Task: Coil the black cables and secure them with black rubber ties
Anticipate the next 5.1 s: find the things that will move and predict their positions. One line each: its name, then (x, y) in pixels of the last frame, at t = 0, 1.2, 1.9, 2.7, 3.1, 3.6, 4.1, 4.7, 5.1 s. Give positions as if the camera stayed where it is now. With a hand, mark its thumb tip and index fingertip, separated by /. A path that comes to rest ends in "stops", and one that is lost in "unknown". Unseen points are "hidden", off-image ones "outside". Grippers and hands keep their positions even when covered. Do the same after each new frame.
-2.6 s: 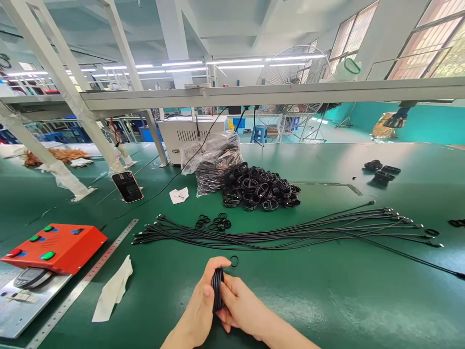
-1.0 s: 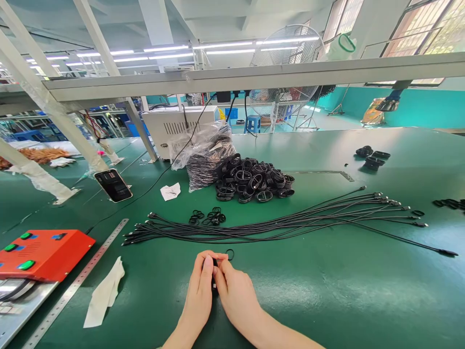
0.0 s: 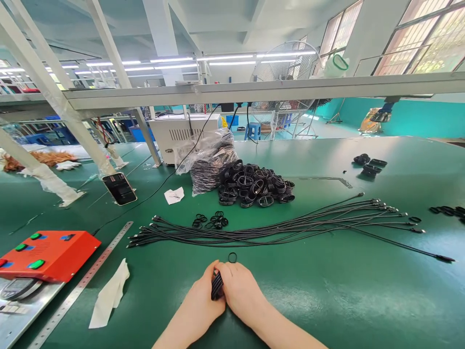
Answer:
black cable: (217, 285) (191, 266) (218, 280) (210, 272) (215, 278) (213, 279) (213, 286) (224, 273) (222, 271)
black rubber tie: (232, 257) (214, 281) (217, 293) hidden hidden hidden (213, 281) hidden hidden
left hand: (223, 293)/(223, 260) (212, 259)/(212, 264) (218, 288)/(226, 276) (221, 280)/(225, 265) (229, 293)/(226, 260) (226, 301)/(223, 262) (211, 295)/(227, 263) (232, 291)/(225, 247) (231, 286)/(227, 252)
right hand: (226, 277)/(215, 270) (217, 275)/(220, 288) (219, 290)/(220, 270) (229, 259)/(228, 254) (220, 276)/(224, 279) (222, 276)/(222, 278) (226, 266)/(221, 273) (226, 270)/(236, 274) (223, 273)/(234, 274)

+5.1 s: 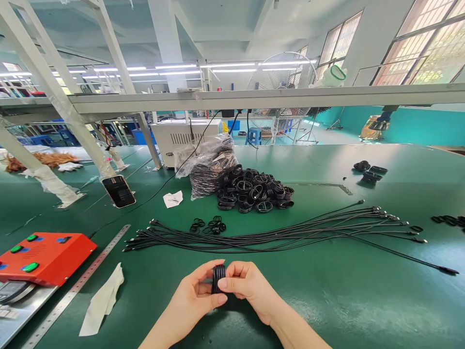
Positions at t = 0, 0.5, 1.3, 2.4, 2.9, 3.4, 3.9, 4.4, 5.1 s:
black cable: (219, 279) (220, 280) (225, 259) (226, 263) (228, 265) (228, 272) (236, 269) stops
left hand: (227, 295)/(224, 258) (228, 296)/(225, 258) (233, 270)/(232, 243) (235, 277)/(235, 250) (234, 282)/(236, 249) (233, 277)/(238, 256) (230, 268)/(233, 271) (238, 284)/(232, 280) (234, 271)/(228, 275)
right hand: (219, 281)/(231, 283) (219, 278)/(231, 284) (230, 264)/(226, 260) (231, 267)/(236, 278) (230, 260)/(237, 268) (236, 253)/(238, 263) (241, 259)/(236, 257) (243, 260)/(234, 257) (246, 259)/(239, 257)

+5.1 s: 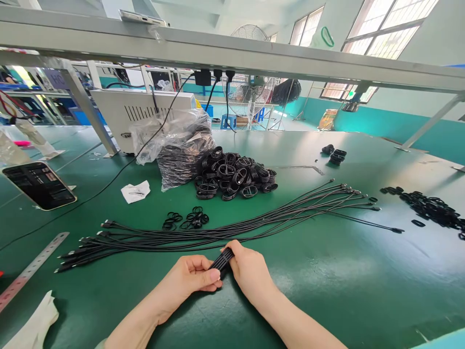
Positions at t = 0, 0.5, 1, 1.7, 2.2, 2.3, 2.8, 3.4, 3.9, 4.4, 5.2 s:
black cable: (222, 264) (215, 259) (216, 258) (215, 264) (214, 257) (214, 261) (214, 260) (218, 268) (210, 256) (211, 260) (204, 256)
left hand: (221, 269)/(214, 275) (208, 259)/(214, 251) (214, 273)/(215, 245) (219, 270)/(223, 250) (209, 250)/(212, 236) (211, 253)/(215, 239) (221, 272)/(218, 239) (220, 280)/(221, 245) (219, 275)/(214, 235) (221, 275)/(214, 243) (212, 269)/(206, 232)
right hand: (232, 252)/(223, 251) (221, 273)/(217, 242) (221, 262)/(216, 237) (222, 252)/(214, 236) (227, 239)/(225, 243) (225, 243)/(223, 243) (216, 254)/(226, 261) (219, 250)/(229, 266) (211, 268)/(220, 270) (216, 262)/(220, 266) (226, 240)/(227, 247)

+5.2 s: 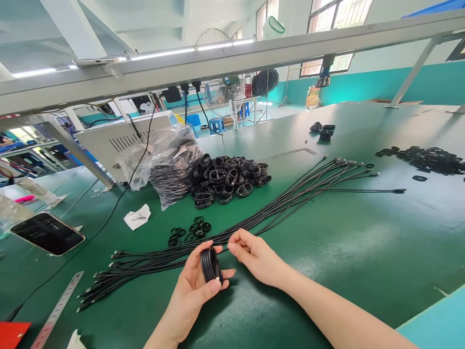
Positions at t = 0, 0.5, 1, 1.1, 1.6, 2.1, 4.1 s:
black cable: hidden hidden hidden (262, 221) (243, 224) (304, 243) (356, 274)
left hand: (220, 276)/(209, 241) (197, 252)/(195, 231) (166, 247)/(169, 239) (167, 247)/(170, 239) (187, 249)/(187, 247) (206, 313)/(226, 312) outside/(191, 287)
right hand: (229, 244)/(232, 250) (212, 270)/(219, 266) (210, 226)/(211, 225) (220, 239)/(221, 239) (249, 228)/(241, 229) (228, 265)/(227, 269) unknown

